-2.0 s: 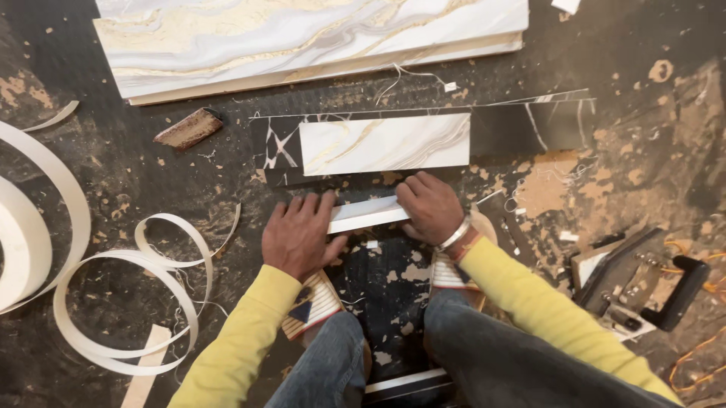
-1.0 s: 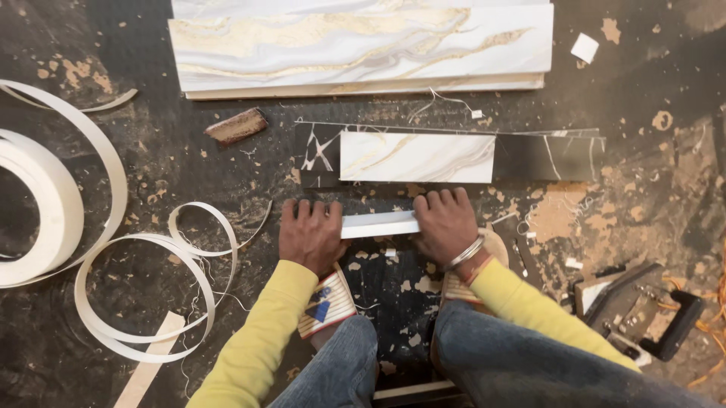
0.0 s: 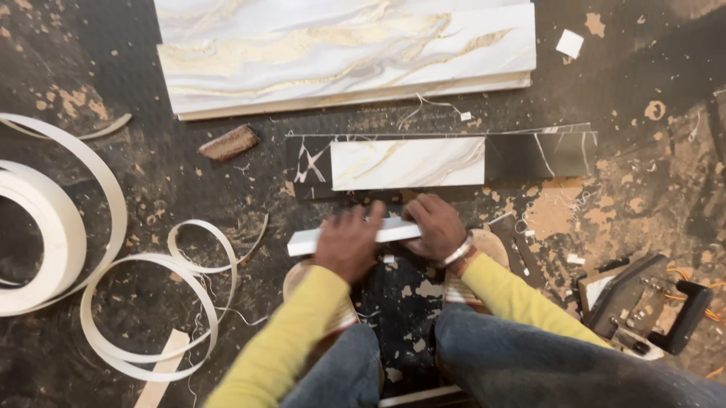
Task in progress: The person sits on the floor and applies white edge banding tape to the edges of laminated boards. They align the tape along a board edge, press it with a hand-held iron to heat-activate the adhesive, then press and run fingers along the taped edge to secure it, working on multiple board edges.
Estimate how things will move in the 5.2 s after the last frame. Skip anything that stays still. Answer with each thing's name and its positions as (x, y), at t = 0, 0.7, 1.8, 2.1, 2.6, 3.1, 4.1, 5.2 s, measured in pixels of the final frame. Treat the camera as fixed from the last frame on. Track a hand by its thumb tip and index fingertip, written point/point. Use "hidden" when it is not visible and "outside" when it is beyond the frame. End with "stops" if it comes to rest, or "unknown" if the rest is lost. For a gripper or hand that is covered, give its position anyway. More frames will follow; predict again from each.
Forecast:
small white marble board with banded edge: (363, 235) (382, 229) (361, 240) (368, 234) (373, 231) (375, 228) (374, 228) (366, 228)
left hand: (368, 238)/(372, 205) (346, 241)/(333, 218) (372, 245)/(386, 191) (408, 221)/(415, 181) (328, 231)/(321, 213) (321, 231)/(314, 198) (324, 237)/(319, 228) (330, 235)/(317, 230)
right hand: (403, 234)/(409, 214) (415, 229)/(423, 213) (390, 237)/(399, 201) (404, 225)/(413, 182) (403, 232)/(417, 206) (339, 259)/(330, 211) (445, 206)/(440, 194) (430, 205)/(445, 218)

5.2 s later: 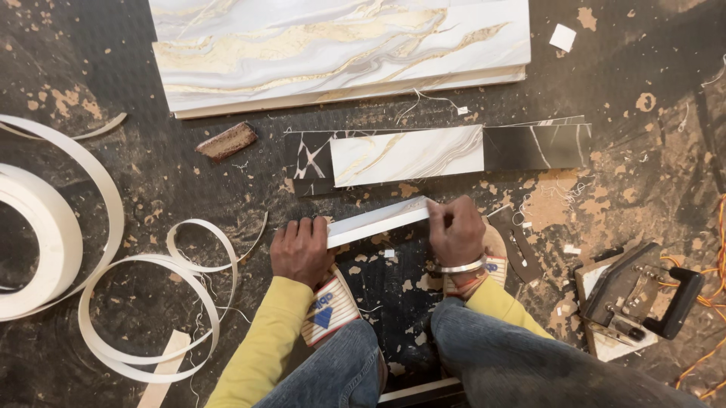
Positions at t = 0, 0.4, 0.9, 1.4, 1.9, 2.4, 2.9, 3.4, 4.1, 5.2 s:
small white marble board with banded edge: (365, 224) (367, 223) (360, 210) (384, 221) (379, 227) (380, 228) (378, 231) (381, 231) (403, 207) (394, 208)
flat dark trimming blade: (521, 249) (514, 238) (506, 226) (499, 215) (501, 214) (498, 217) (466, 208) (468, 211) (423, 193) (518, 224)
left hand: (329, 233)/(316, 228) (326, 249)/(315, 215) (309, 215)/(304, 205) (323, 225)/(327, 225) (322, 241)/(323, 232) (321, 244)/(324, 236) (321, 247)/(324, 237) (327, 247)/(328, 239) (375, 208)/(367, 185) (329, 216)/(334, 207)
right hand: (428, 200)/(443, 213) (489, 206)/(482, 217) (474, 215)/(497, 194) (476, 219)/(500, 206) (481, 210)/(506, 199) (486, 218)/(506, 206) (461, 208)/(459, 198) (458, 205)/(452, 194) (425, 191)/(411, 179) (520, 209)/(528, 195)

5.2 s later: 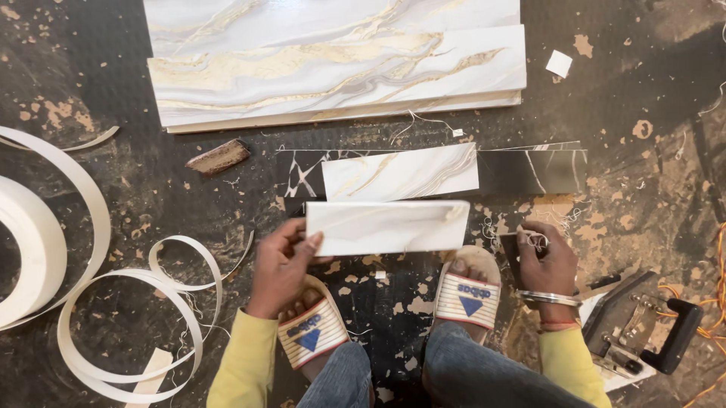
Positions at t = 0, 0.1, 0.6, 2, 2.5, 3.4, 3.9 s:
small white marble board with banded edge: (387, 228) (384, 211) (394, 176) (398, 188) (395, 184) (393, 172) (393, 172)
flat dark trimming blade: (513, 248) (514, 248) hidden (522, 260) stops
left hand: (321, 234)/(327, 224) (315, 224)/(321, 213) (346, 216)/(308, 174) (346, 225)/(350, 156) (321, 206)/(341, 153) (332, 252)/(297, 214) (342, 301)/(341, 287)
right hand: (516, 231)/(524, 217) (525, 236)/(540, 215) (448, 206)/(481, 156) (465, 190)/(444, 148) (455, 201)/(438, 146) (429, 293)/(437, 281) (424, 260)/(440, 266)

